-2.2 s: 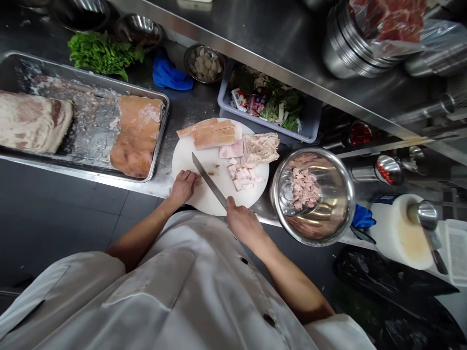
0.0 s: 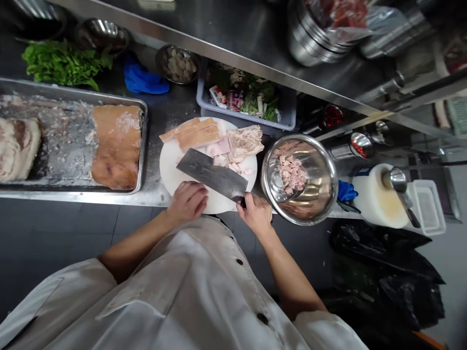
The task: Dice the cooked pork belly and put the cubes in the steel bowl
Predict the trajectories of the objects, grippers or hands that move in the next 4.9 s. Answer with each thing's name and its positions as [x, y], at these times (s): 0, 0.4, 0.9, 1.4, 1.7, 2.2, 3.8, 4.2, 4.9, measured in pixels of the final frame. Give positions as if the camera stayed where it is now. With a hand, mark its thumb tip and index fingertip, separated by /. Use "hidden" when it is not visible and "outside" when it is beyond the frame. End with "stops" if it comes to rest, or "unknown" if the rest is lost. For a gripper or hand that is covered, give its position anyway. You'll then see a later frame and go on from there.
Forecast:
steel cleaver with black handle: [217, 178] [250, 208] [257, 192] [259, 199] [233, 203] [259, 206] [255, 211] [316, 257] [336, 236]
pile of diced pork belly: [235, 166] [237, 171] [237, 175] [228, 175] [226, 172] [265, 169] [298, 164] hidden hidden
left hand: [208, 198]/[212, 191] [222, 190]/[226, 175] [230, 175]/[229, 172] [222, 197]/[215, 174] [232, 184]/[226, 171] [269, 183]/[266, 167] [263, 164]/[266, 156] [282, 197]/[281, 197] [290, 195]/[292, 188]
right hand: [239, 203]/[243, 200] [269, 228]/[266, 222] [256, 219]/[258, 211] [264, 214]/[264, 221] [236, 209]/[238, 215] [264, 216]/[265, 226] [254, 228]/[251, 238] [306, 269]/[294, 275] [321, 246]/[313, 252]

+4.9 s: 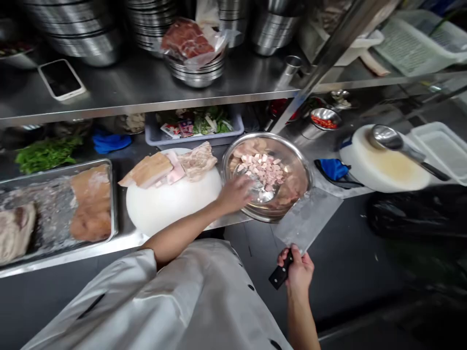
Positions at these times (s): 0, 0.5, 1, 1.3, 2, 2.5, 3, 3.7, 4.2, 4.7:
steel cleaver with black handle: [305, 227] [225, 216] [212, 222] [211, 221] [211, 218] [210, 216] [168, 203] [211, 214] [197, 205] [188, 203]
skin-on pork belly strips: [153, 174] [153, 174] [152, 174] [157, 175] [159, 185] [161, 182] [140, 184] [181, 204] [181, 205] [170, 208]
pink and white pork belly strip: [134, 172] [134, 172] [140, 168] [143, 166] [151, 161] [145, 161] [138, 161] [152, 172] stops
left hand: [244, 197]/[246, 190] [165, 194]/[170, 191] [157, 168]/[151, 158] [161, 181]/[155, 166] [155, 165]/[150, 157] [168, 182]/[171, 171] [150, 168]/[141, 159] [186, 212]/[182, 193] [187, 211]/[181, 200] [175, 212]/[164, 205]
right hand: [291, 243]/[290, 253] [230, 233]/[237, 242] [218, 238]/[225, 245] [219, 235]/[225, 243] [219, 233]/[225, 239] [219, 232]/[225, 239] [171, 215]/[175, 219] [226, 234]/[220, 226] [216, 230]/[216, 228] [210, 216]/[210, 216]

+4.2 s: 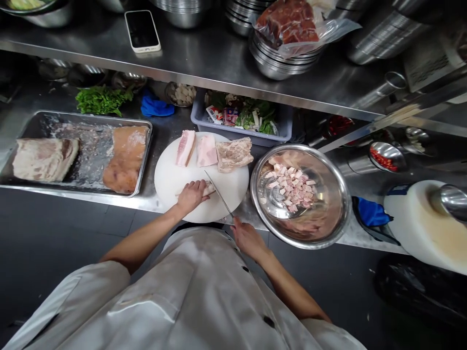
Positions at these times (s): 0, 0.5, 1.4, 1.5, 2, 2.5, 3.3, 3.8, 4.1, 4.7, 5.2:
steel cleaver with black handle: [221, 196] [215, 191] [188, 174] [193, 178] [183, 177] [192, 178] [181, 178] [200, 195] [178, 181] [198, 197] [180, 185]
skin-on pork belly strips: [204, 190] [193, 188] [190, 189] [191, 188] [192, 185] [189, 186] [190, 183] [188, 184] stops
left hand: [209, 198]/[206, 185] [197, 194]/[189, 184] [193, 195]/[193, 185] [192, 196]/[192, 186] [193, 194]/[193, 185] [189, 197]/[188, 187] [190, 196]/[188, 187] [188, 198]/[187, 188] [188, 196]/[187, 188] [184, 199]/[185, 194] [180, 200]/[179, 194]
right hand: [233, 227]/[232, 225] [232, 212]/[232, 212] [207, 194]/[209, 192] [212, 200]/[214, 198] [203, 194]/[205, 192] [215, 197]/[215, 193] [200, 193]/[203, 189] [224, 210]/[224, 209] [200, 196]/[202, 192] [221, 211]/[219, 207] [203, 201]/[205, 197]

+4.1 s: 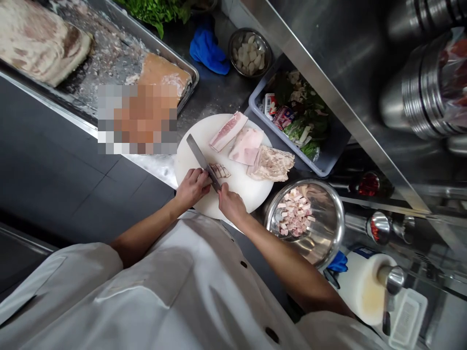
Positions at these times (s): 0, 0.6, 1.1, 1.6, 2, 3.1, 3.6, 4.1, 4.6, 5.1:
steel cleaver with black handle: [204, 163] [223, 195] [209, 173] [204, 177] [213, 188] [225, 183] [225, 183] [220, 187] [220, 195] [212, 197]
skin-on pork belly strips: [215, 172] [213, 173] [213, 173] [210, 172] [209, 172] [234, 170] stops
pork belly end chunk: hidden hidden hidden hidden hidden [187, 175] [199, 202] [220, 251] [199, 180] [199, 179]
left hand: [208, 185]/[211, 176] [203, 185]/[206, 181] [199, 185]/[201, 179] [199, 181]/[202, 180] [192, 180]/[196, 179] [194, 182]/[192, 174] outside [217, 259]/[225, 232] [200, 187]/[201, 176] [200, 185]/[203, 179]
right hand: [222, 192]/[224, 187] [245, 225]/[243, 217] [229, 204]/[230, 198] [225, 205]/[223, 199] [234, 219]/[234, 215] [241, 206]/[243, 204] [240, 209]/[241, 206] [237, 215]/[236, 209] [232, 231]/[230, 222] [232, 243]/[225, 227]

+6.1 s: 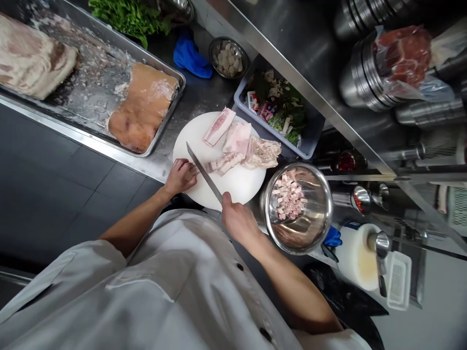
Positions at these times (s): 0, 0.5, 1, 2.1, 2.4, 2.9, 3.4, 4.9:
steel cleaver with black handle: [207, 176] [201, 173] [193, 164] [223, 192] [262, 215] [306, 265] [281, 213] [246, 190]
skin-on pork belly strips: [229, 162] [229, 162] [229, 162] [233, 165] [276, 180] [321, 210] hidden hidden
pink and white pork belly strip: [221, 127] [221, 127] [221, 127] [221, 127] [221, 127] [221, 127] [224, 121] [284, 252]
left hand: [195, 175]/[193, 169] [195, 176]/[195, 169] [196, 175]/[194, 168] [233, 175]/[240, 157] [280, 192]/[290, 171] [278, 150]/[279, 139] [227, 131]/[216, 115] [249, 219]/[271, 188]
right hand: [229, 210]/[224, 204] [225, 205]/[218, 197] [210, 195]/[209, 188] [219, 203]/[218, 201] [256, 231]/[253, 231] [301, 276]/[289, 277] [280, 235]/[274, 231] [249, 220]/[247, 215]

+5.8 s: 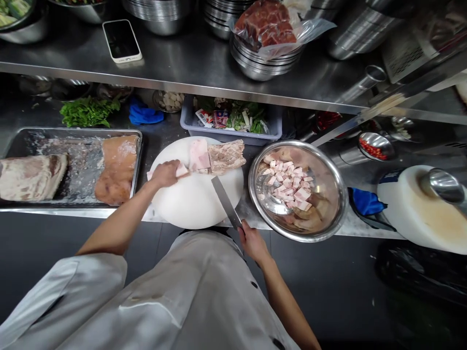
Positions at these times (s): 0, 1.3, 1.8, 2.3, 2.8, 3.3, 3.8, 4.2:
steel cleaver with black handle: [228, 205] [201, 196] [190, 176] [195, 192] [186, 180] [188, 175] [187, 189] [177, 179]
pink and white pork belly strip: [174, 171] [189, 190] [189, 189] [191, 192] [187, 190] [185, 193] stops
pink and white pork belly strip: [153, 174] hidden [163, 199] hidden hidden hidden hidden hidden
left hand: [179, 178]/[181, 169] [190, 197]/[190, 185] [190, 195]/[190, 186] [188, 195]/[186, 186] [188, 195]/[187, 186] [186, 197]/[184, 186] stops
right hand: [239, 229]/[237, 224] [225, 232]/[217, 223] [207, 201]/[206, 195] [220, 221]/[214, 215] [208, 206]/[202, 199] [204, 197]/[205, 193] [210, 217]/[206, 206] [200, 202]/[198, 197]

